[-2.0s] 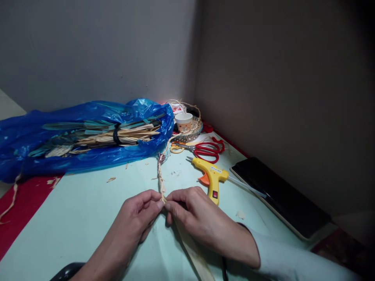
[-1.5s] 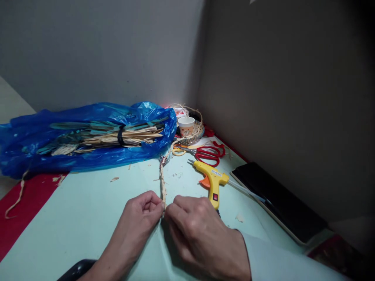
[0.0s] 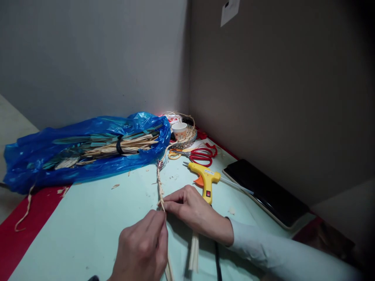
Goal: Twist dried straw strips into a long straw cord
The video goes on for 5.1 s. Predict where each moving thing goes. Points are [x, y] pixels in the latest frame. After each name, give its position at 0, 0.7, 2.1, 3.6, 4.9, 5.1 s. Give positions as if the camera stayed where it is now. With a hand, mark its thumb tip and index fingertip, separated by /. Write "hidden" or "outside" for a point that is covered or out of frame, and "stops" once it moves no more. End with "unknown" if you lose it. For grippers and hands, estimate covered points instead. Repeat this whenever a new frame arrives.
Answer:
left hand: [181, 222]/[184, 229] [183, 199]/[183, 200] [183, 201]/[178, 208] [178, 220]/[183, 234] [180, 206]/[175, 221] [180, 206]/[176, 220]
right hand: [183, 205]/[191, 219] [181, 201]/[177, 221] [184, 193]/[181, 194] [180, 208]/[181, 213] [180, 233]/[180, 237] [178, 212]/[181, 214]

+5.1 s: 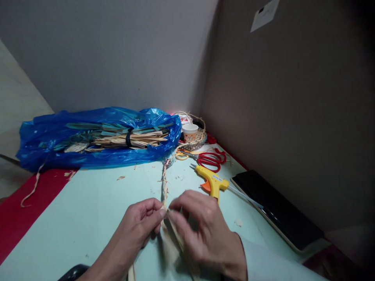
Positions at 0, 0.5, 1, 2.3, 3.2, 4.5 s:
left hand: [186, 206]/[180, 219] [189, 211]/[180, 229] [183, 219]/[181, 237] [188, 210]/[180, 219] [189, 213]/[185, 217] [186, 239]/[191, 242]
right hand: [186, 212]/[188, 215] [186, 207]/[186, 218] [189, 210]/[198, 226] [189, 213]/[189, 223] [184, 205]/[182, 216] [184, 217]/[184, 221]

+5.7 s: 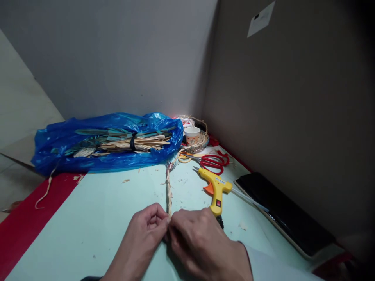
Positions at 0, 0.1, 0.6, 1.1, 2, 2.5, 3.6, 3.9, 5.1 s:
left hand: [191, 215]/[184, 225] [191, 215]/[185, 226] [192, 216]/[187, 222] [190, 218]/[185, 217] [187, 241]/[195, 256] [196, 254]/[198, 260] [193, 214]/[187, 225] [192, 217]/[186, 226] [193, 220]/[189, 223]
right hand: [192, 229]/[191, 235] [192, 236]/[189, 240] [195, 206]/[192, 208] [189, 215]/[192, 233] [188, 217]/[190, 236] [188, 219]/[188, 236] [196, 221]/[199, 237] [194, 225]/[196, 237] [189, 220]/[192, 233]

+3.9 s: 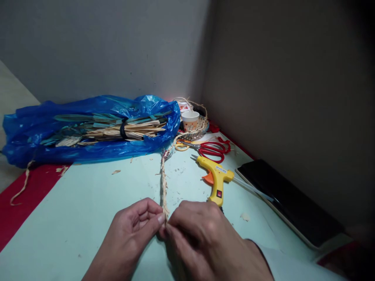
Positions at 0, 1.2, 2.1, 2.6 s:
left hand: [187, 212]/[180, 222] [188, 217]/[184, 219] [187, 224]/[178, 235] unknown
right hand: [189, 222]/[192, 235] [183, 217]/[187, 229] [188, 217]/[186, 228] [183, 223]/[182, 229]

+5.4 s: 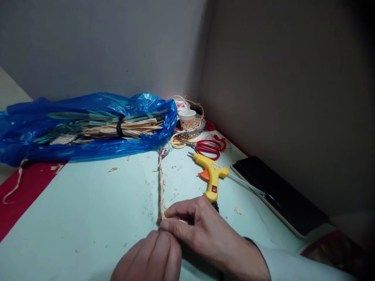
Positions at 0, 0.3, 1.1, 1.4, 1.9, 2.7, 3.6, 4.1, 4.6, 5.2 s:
braided straw cord: [162, 187] [162, 188] [160, 186] [156, 185] [142, 180] [124, 168] [141, 124] [153, 128] [167, 122] [166, 123]
small pink binder clip: [162, 152] [162, 152] [162, 152] [162, 152] [153, 154] [149, 153] [157, 147] hidden hidden [166, 143]
right hand: [182, 222]/[190, 237] [181, 219]/[178, 238] [186, 236]/[195, 244] [184, 192]/[187, 208] [177, 148]/[176, 151] [175, 154]/[175, 150] [179, 153]/[179, 150] [187, 121]/[177, 138] [187, 97]/[182, 93] [175, 94]/[182, 106]

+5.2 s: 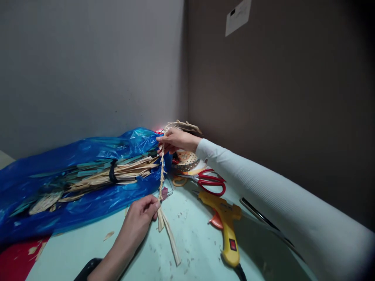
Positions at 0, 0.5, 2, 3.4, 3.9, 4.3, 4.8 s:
braided straw cord: [162, 170] [160, 172] [159, 174] [159, 177] [160, 180] [155, 181] [157, 179]
small pink binder clip: [165, 192] [163, 192] [160, 195] [157, 197] [157, 206] stops
left hand: [180, 199]/[173, 211] [178, 196]/[173, 207] [174, 197]/[171, 207] [172, 199]/[178, 198] [180, 210]/[178, 219] [184, 212]/[179, 223] [184, 214]/[179, 230]
right hand: [168, 136]/[177, 147] [189, 191]/[185, 186] [183, 194]/[181, 188] [181, 192]/[177, 190] [191, 188]/[186, 189] [191, 218]/[188, 216] [192, 225]/[185, 222]

